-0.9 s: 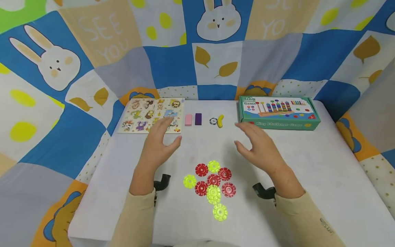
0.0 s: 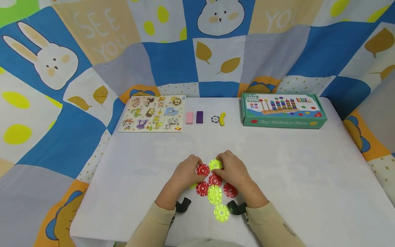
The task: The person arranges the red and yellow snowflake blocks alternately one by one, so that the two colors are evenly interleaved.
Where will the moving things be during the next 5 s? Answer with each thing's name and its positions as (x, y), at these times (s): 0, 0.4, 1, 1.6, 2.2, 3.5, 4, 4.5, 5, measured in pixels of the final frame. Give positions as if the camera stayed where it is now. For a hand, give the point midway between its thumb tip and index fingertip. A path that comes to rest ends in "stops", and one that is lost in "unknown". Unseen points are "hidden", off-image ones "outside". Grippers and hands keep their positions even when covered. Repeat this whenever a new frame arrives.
red snowflake block: (202, 170) (204, 170) (195, 164) (157, 136) (156, 140) stops
yellow snowflake block: (215, 165) (215, 166) (216, 166) (216, 167) (216, 165) (197, 151) (178, 139) (167, 138) (167, 138)
left hand: (204, 172) (206, 172) (198, 166) (160, 137) (158, 140) stops
right hand: (216, 166) (216, 168) (217, 168) (217, 168) (217, 169) (198, 150) (179, 138) (168, 139) (171, 140)

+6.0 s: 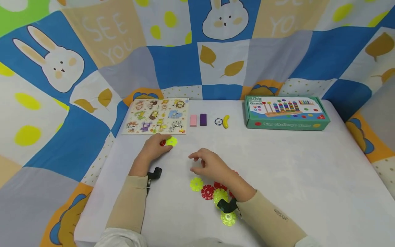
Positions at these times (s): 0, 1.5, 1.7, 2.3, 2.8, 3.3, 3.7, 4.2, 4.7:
red snowflake block: (208, 192) (205, 162) (198, 148) (184, 140) stops
left hand: (172, 142) (172, 142) (172, 142) (173, 142) (173, 143) (179, 142) (185, 143) stops
right hand: (190, 165) (203, 162) (197, 149) (184, 140) (188, 142) (188, 144) (190, 152) (193, 187) (195, 190)

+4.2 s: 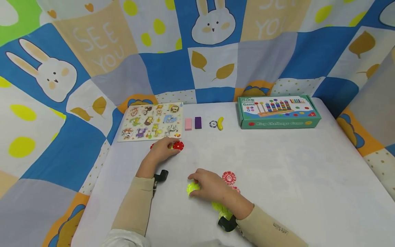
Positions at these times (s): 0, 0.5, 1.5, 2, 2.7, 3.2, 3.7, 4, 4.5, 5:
yellow snowflake block: (193, 189) (194, 190) (195, 152) (190, 144) stops
red snowflake block: (229, 178) (229, 178) (229, 178) (229, 178) (229, 178) (229, 178) (229, 177) (229, 177) (230, 173) (220, 147)
left hand: (180, 146) (180, 146) (180, 146) (180, 146) (189, 145) stops
right hand: (189, 189) (192, 193) (196, 152) (191, 144) (194, 146) (207, 149) (228, 175) (229, 178) (231, 172) (222, 147)

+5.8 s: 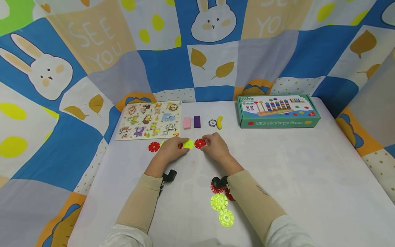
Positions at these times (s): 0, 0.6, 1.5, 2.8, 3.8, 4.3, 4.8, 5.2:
yellow snowflake block: (220, 201) (220, 201) (221, 202) (217, 195) (212, 142) stops
left hand: (190, 145) (197, 144) (202, 145) (202, 145) (202, 145) (204, 145) (214, 144) (213, 144)
right hand: (203, 144) (204, 145) (221, 201) (217, 198) (212, 144) (214, 144) (223, 150) (222, 182)

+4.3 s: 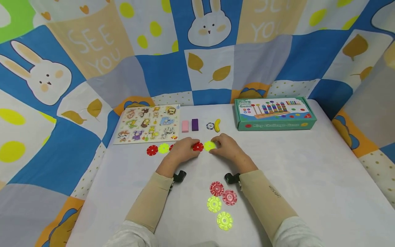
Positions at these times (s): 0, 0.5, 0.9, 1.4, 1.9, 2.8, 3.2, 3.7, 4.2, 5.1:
red snowflake block: (217, 189) (217, 189) (217, 189) (217, 186) (222, 149) stops
yellow snowflake block: (214, 204) (214, 204) (214, 204) (214, 204) (214, 204) (214, 204) (214, 204) (214, 204) (213, 204) (235, 147)
left hand: (201, 147) (211, 147) (211, 147) (211, 147) (211, 147) (212, 146) (222, 147) stops
right hand: (212, 147) (220, 152) (219, 184) (217, 187) (222, 148) (224, 146) (231, 150) (216, 199) (212, 205) (236, 144)

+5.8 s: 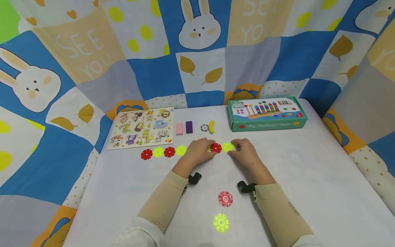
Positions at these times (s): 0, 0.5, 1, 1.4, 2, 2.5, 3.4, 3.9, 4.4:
red snowflake block: (225, 199) (225, 199) (225, 199) (227, 199) (239, 163) (240, 148) stops
yellow snowflake block: (221, 222) (221, 222) (221, 222) (221, 222) (221, 222) (221, 222) (221, 222) (221, 223) (228, 199)
left hand: (217, 148) (229, 148) (229, 148) (229, 148) (229, 148) (229, 148) (241, 148) stops
right hand: (231, 148) (236, 156) (225, 202) (225, 203) (235, 164) (241, 146) (245, 157) (224, 219) (230, 202)

